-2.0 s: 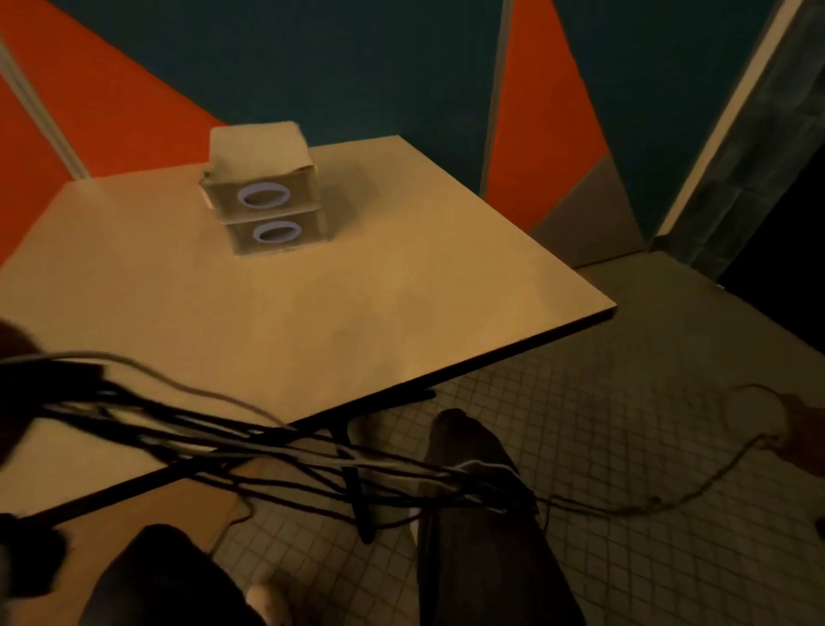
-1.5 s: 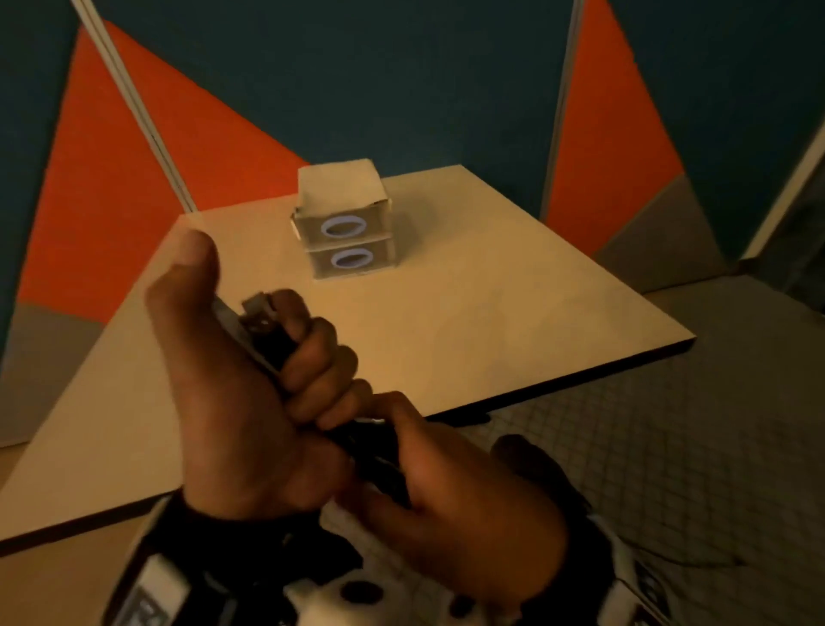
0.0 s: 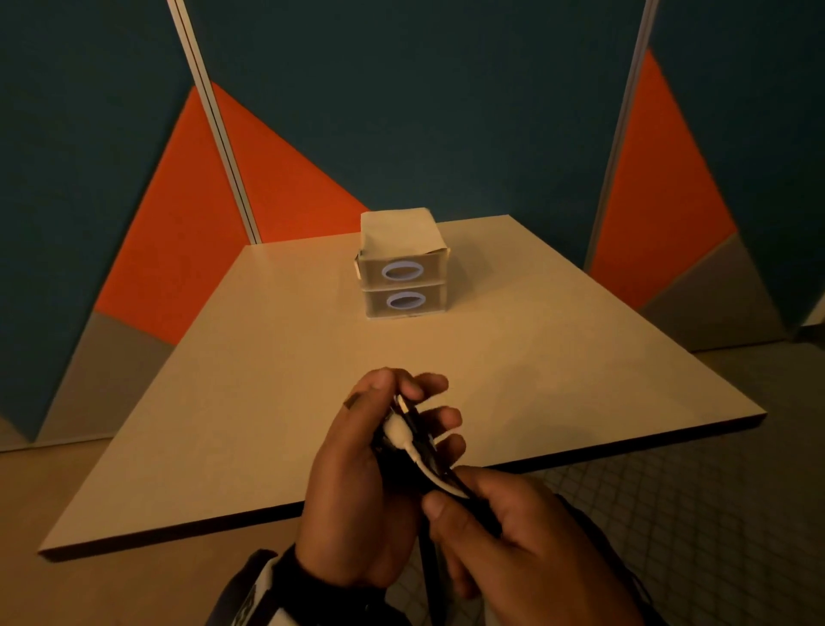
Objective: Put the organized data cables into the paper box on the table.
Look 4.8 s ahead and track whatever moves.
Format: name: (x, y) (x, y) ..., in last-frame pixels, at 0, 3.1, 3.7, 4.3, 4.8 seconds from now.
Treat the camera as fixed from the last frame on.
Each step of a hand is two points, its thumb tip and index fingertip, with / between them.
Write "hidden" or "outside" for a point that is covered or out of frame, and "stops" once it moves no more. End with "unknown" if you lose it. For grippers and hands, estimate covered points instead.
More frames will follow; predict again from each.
bundle of black and white data cables: (425, 465) hidden (447, 475) (456, 420) (459, 296)

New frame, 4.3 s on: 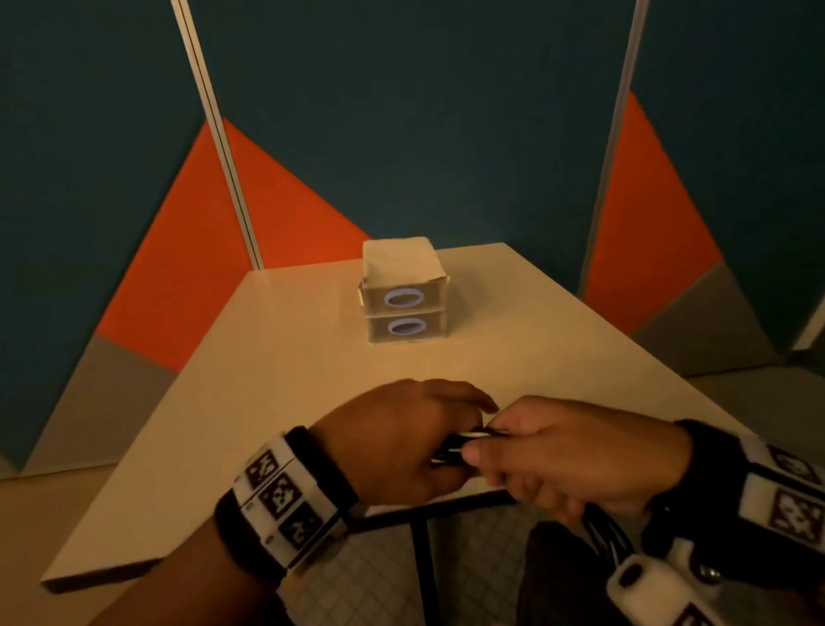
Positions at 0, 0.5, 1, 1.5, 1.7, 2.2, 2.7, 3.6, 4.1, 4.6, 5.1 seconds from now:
bundle of black and white data cables: (462, 445) (462, 326) (444, 298) (380, 290) (382, 292) (389, 297) (384, 306) (361, 316) (362, 324) (359, 327) (379, 330)
left hand: (480, 470)/(487, 442) (468, 336)/(479, 323) (428, 312)/(430, 320) (362, 290)/(365, 307) (363, 291)/(367, 309) (379, 286)/(394, 304) (402, 307)/(409, 322) (356, 274)/(361, 285) (363, 275)/(358, 294) (351, 280)/(351, 295) (380, 285)/(381, 299)
right hand: (458, 445)/(490, 480) (451, 322)/(474, 333) (409, 298)/(421, 319) (384, 283)/(378, 313) (385, 290)/(383, 316) (383, 306)/(393, 334) (382, 328)/(393, 351) (367, 323)/(382, 360) (359, 339)/(379, 374) (358, 341)/(376, 377) (366, 349)/(362, 306)

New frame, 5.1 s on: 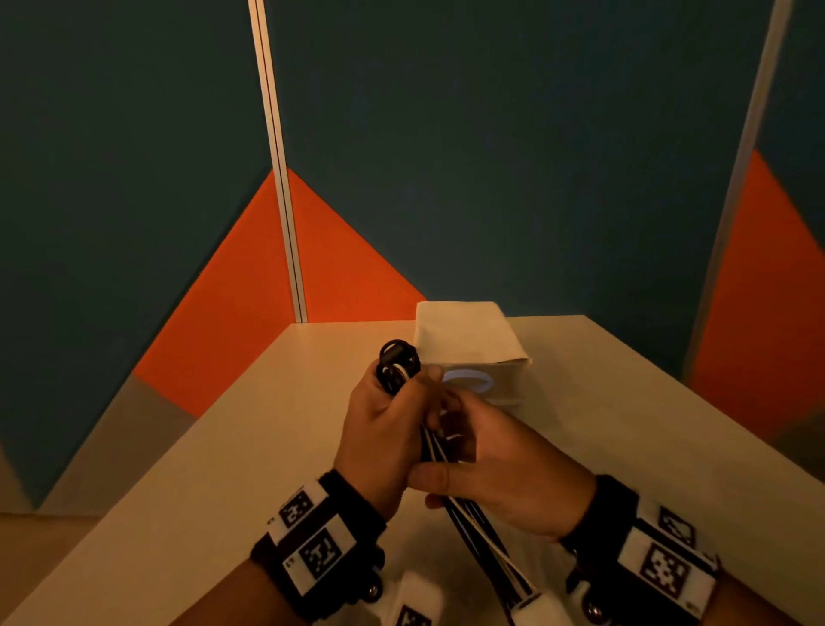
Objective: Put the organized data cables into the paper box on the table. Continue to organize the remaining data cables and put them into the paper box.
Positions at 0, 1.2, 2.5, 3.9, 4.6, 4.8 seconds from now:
bundle of black and white data cables: (429, 439) (449, 439) (438, 469) (432, 413) (447, 423) (449, 422)
left hand: (437, 366)/(437, 389) (477, 422)/(451, 404) (421, 426)/(412, 423) (411, 397)/(402, 398) (448, 439)/(431, 417) (464, 451)/(444, 420)
right hand: (405, 471)/(407, 396) (428, 472)/(440, 494) (454, 491)/(444, 501) (431, 437)/(431, 448) (438, 449)/(427, 404) (443, 447)/(433, 415)

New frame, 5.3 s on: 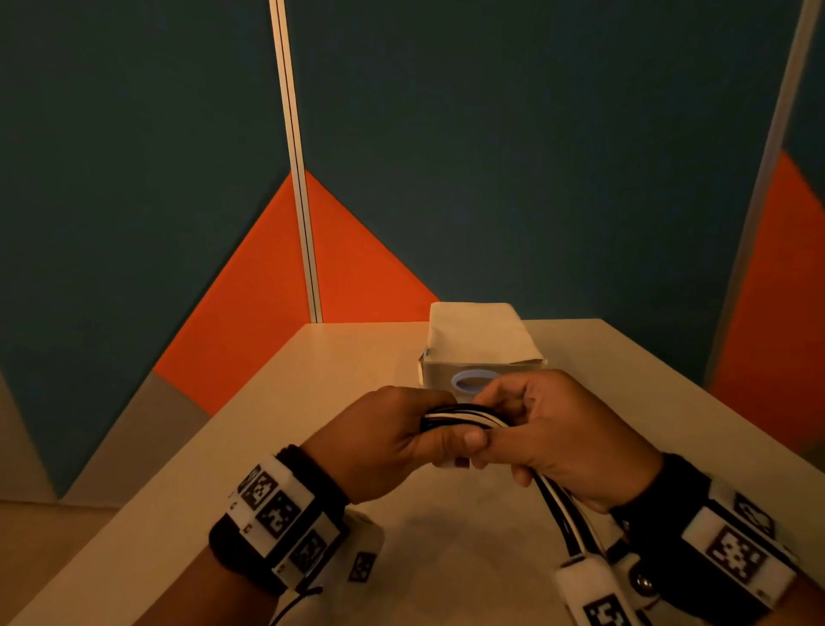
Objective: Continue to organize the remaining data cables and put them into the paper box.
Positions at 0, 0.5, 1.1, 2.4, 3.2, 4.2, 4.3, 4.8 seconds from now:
bundle of black and white data cables: (467, 417) (475, 382) (461, 387) (446, 429) (426, 425) (451, 435) (450, 435) (459, 454)
left hand: (485, 429)/(481, 438) (450, 357)/(447, 402) (435, 357)/(424, 398) (487, 411)/(490, 415) (422, 373)/(421, 406) (482, 378)/(472, 410) (486, 377)/(476, 417) (451, 555)/(509, 369)
right hand: (463, 444)/(461, 419) (487, 371)/(474, 425) (470, 380)/(470, 433) (438, 421)/(454, 505) (437, 441)/(443, 502) (441, 465)/(429, 463) (442, 466)/(436, 471) (459, 483)/(459, 514)

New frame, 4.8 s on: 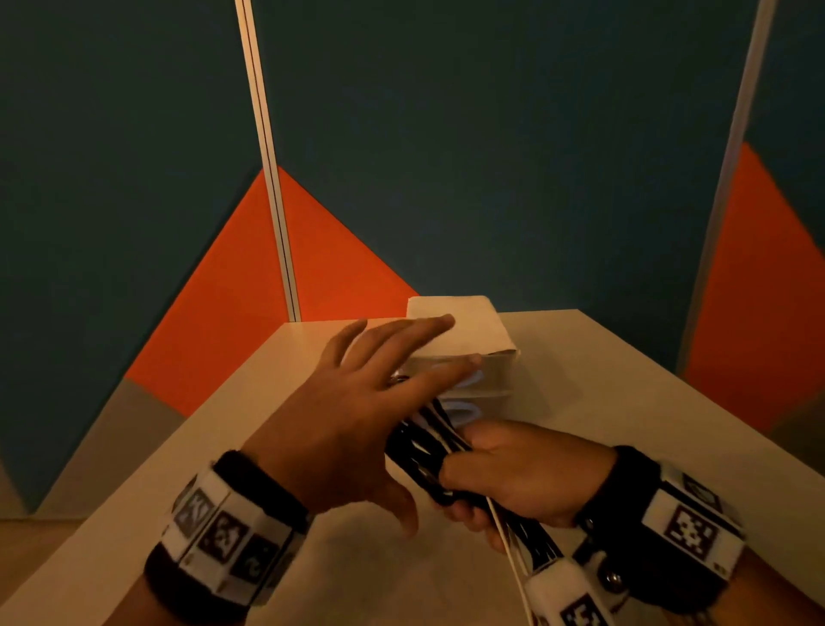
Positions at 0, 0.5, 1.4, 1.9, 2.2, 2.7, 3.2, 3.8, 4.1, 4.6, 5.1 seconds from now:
bundle of black and white data cables: (428, 445) (446, 466) (406, 403) (403, 373) (412, 417) (410, 421) (397, 418) (393, 416) (380, 411) (376, 417) (385, 424)
left hand: (422, 547)/(476, 359) (433, 479)/(447, 443) (439, 449)/(408, 422) (423, 397)/(401, 416) (448, 387)/(445, 419) (459, 419)/(464, 458) (417, 384)/(414, 413) (418, 372)/(417, 379) (388, 360)/(402, 373) (386, 367)/(392, 379) (399, 363)/(395, 365)
right hand: (429, 474)/(428, 505) (432, 497)/(445, 508) (441, 391)/(444, 423) (428, 375)/(428, 437) (412, 396)/(411, 473) (408, 432)/(419, 490) (408, 452)/(401, 477) (403, 449)/(408, 494) (398, 473)/(412, 512) (391, 476)/(415, 520) (380, 484)/(370, 439)

